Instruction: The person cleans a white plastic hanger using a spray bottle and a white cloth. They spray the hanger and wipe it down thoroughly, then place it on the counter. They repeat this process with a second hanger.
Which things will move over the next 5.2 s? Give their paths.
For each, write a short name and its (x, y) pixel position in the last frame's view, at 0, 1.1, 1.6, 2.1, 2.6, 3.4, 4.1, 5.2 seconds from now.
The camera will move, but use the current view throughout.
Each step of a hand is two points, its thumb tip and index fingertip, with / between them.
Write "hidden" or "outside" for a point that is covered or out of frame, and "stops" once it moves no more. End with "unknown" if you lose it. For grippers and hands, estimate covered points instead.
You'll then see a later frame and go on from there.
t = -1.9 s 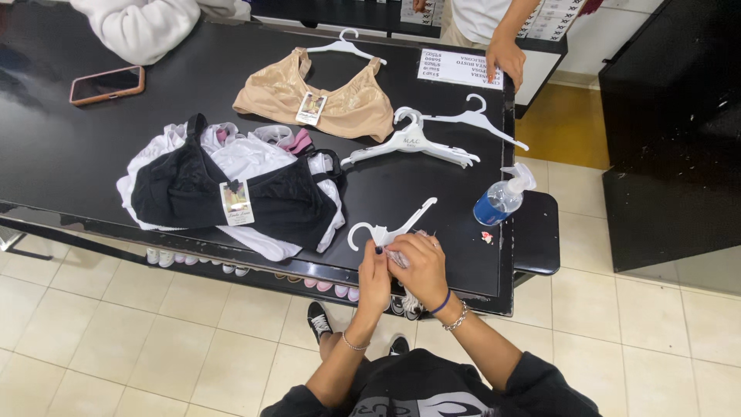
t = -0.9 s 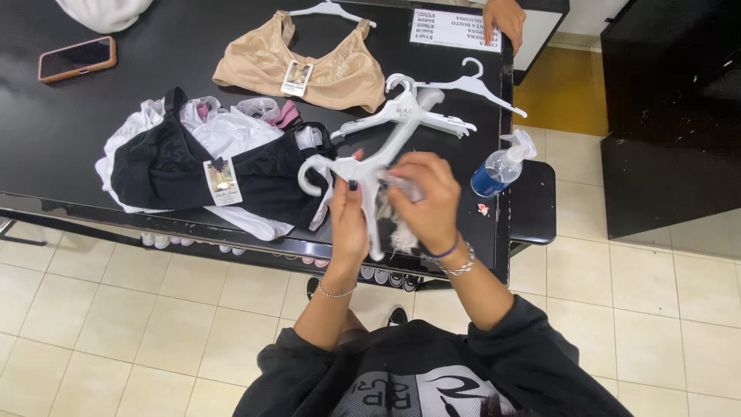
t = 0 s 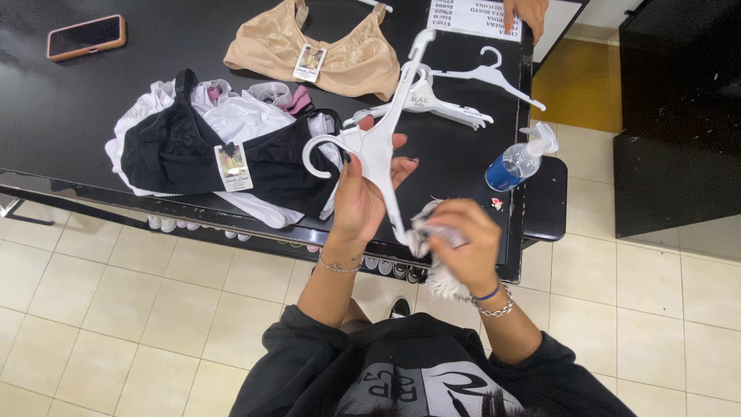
white plastic hanger: (375, 148) (433, 182) (439, 185) (439, 185) (438, 188) (435, 190) (436, 191) (430, 194)
white fringed cloth: (438, 246) (489, 212) stops
left hand: (348, 156)/(380, 132) (423, 194)/(444, 168) (422, 197)/(444, 175) (423, 195)/(445, 175) (422, 197)/(442, 178) (420, 200)/(439, 182) (423, 199)/(445, 185) (416, 202)/(436, 189)
right hand: (425, 239)/(428, 228) (428, 203)/(417, 194) (431, 204)/(422, 194) (430, 204)/(423, 190) (427, 206)/(422, 198) (430, 202)/(423, 205) (426, 203)/(420, 205) (439, 203)/(418, 211)

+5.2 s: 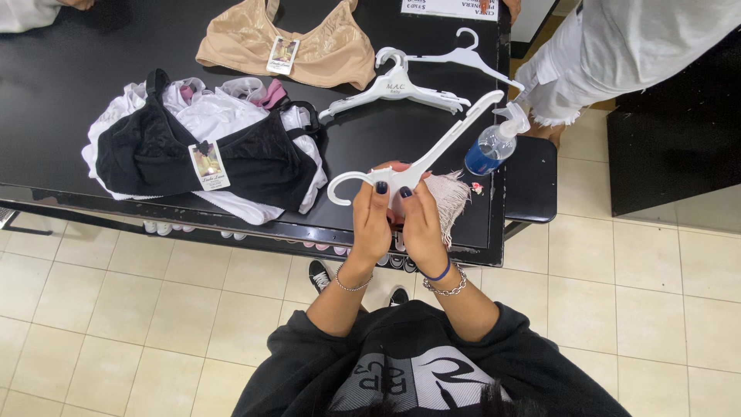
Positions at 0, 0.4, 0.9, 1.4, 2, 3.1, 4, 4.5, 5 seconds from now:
right hand: (408, 189)/(388, 198) (407, 192)/(385, 196) (413, 194)/(390, 193) (415, 195)/(397, 185) (414, 200)/(389, 204) (411, 204)/(389, 199) (408, 201)/(385, 201) (412, 195)/(388, 200) (416, 200)/(395, 202)

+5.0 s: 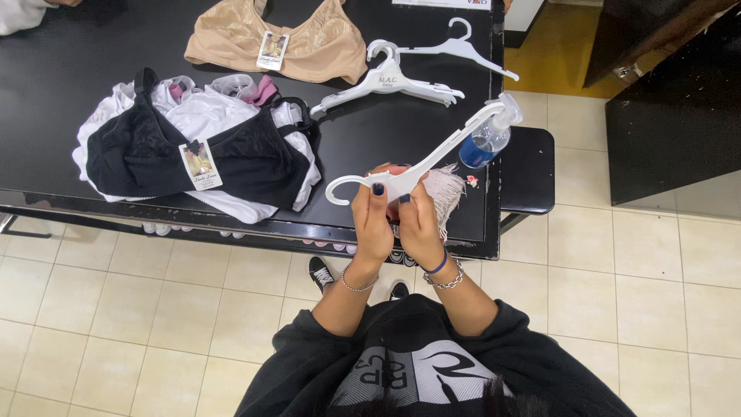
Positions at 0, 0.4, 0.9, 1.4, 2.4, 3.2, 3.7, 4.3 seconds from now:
white plastic hanger: (397, 184) (396, 183) (398, 182) (399, 178) (376, 172) (388, 191) (385, 177) (424, 198)
left hand: (379, 190)/(403, 178) (376, 188)/(402, 176) (379, 186)/(406, 173) (383, 186)/(407, 171) (394, 181)/(381, 147) (399, 187)/(388, 161) (414, 185)/(405, 157) (445, 206)/(447, 194)
right hand: (409, 195)/(388, 197) (408, 194)/(390, 202) (409, 200)/(391, 206) (409, 195)/(390, 200) (423, 183)/(422, 183) (413, 182)/(420, 183) (420, 188)/(418, 178) (471, 193)/(466, 198)

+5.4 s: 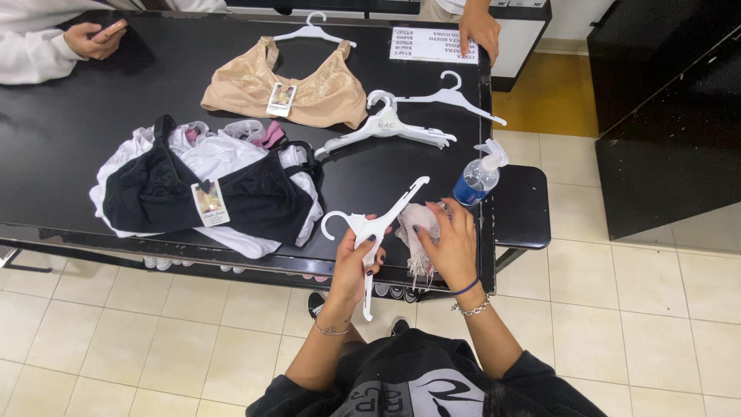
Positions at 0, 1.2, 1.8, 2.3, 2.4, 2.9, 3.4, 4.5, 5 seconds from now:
white plastic hanger: (373, 229) (352, 212) (363, 211) (368, 206) (370, 205) (374, 212) (361, 208) (377, 237) (376, 232)
white fringed cloth: (418, 232) (388, 250) (375, 264) (376, 266) (378, 265) (371, 250) (352, 274) (370, 260) (372, 264)
left hand: (376, 242)/(375, 228) (370, 232)/(352, 199) (354, 218)/(372, 200) (349, 210)/(374, 183) (352, 211)/(380, 185) (369, 219)/(382, 202) (342, 215)/(366, 184) (362, 221)/(383, 221) (363, 217)/(382, 214)
right hand: (422, 233)/(430, 210) (439, 231)/(437, 192) (388, 247)/(398, 217) (367, 252)/(373, 241) (367, 248)/(373, 236) (381, 211)/(387, 207) (404, 258)/(409, 243) (381, 253)/(379, 244) (379, 264)/(378, 254)

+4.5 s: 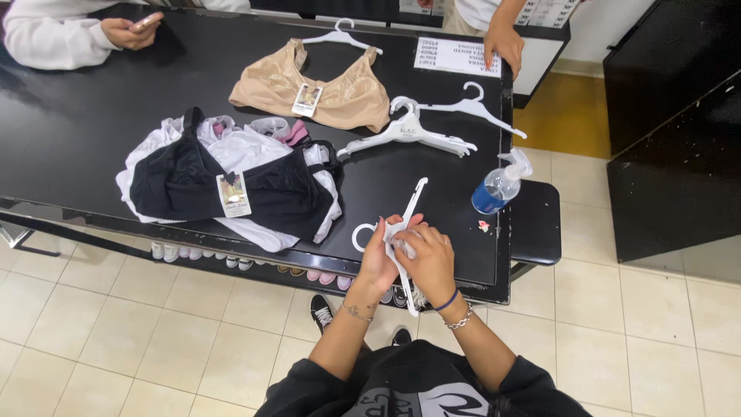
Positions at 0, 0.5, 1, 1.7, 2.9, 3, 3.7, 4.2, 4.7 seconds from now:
right hand: (398, 253)/(397, 244) (395, 264)/(394, 255) (396, 255)/(398, 248) (394, 238)/(393, 231) (403, 249)/(404, 243) (401, 262)/(403, 254) (395, 250)/(395, 243) (397, 248)/(398, 241) (402, 250)/(403, 245)

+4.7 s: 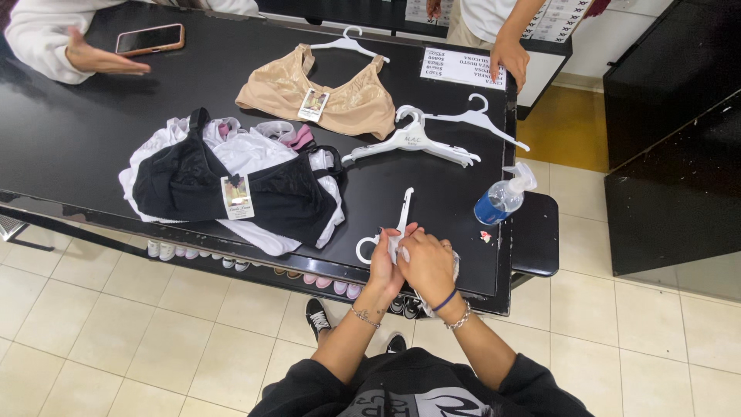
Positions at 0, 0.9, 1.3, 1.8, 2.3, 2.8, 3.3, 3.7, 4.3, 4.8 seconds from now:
white fringed cloth: (412, 258) (415, 259) (417, 252) (417, 243) (415, 255) (413, 264) (415, 250) (411, 254) (415, 251) (413, 248)
left hand: (382, 232)/(399, 237) (382, 232)/(399, 239) (384, 232)/(399, 228) (393, 232)/(405, 223) (391, 232)/(407, 230) (389, 235)/(410, 229) (392, 230)/(405, 231) (391, 229)/(409, 228) stops
right hand: (401, 260)/(402, 255) (403, 265)/(404, 260) (403, 255)/(405, 249) (404, 241)/(405, 236) (397, 258)/(398, 252) (400, 269)/(403, 263) (403, 256)/(404, 249) (397, 259)/(398, 253) (399, 255)/(401, 248) (399, 250)/(399, 244)

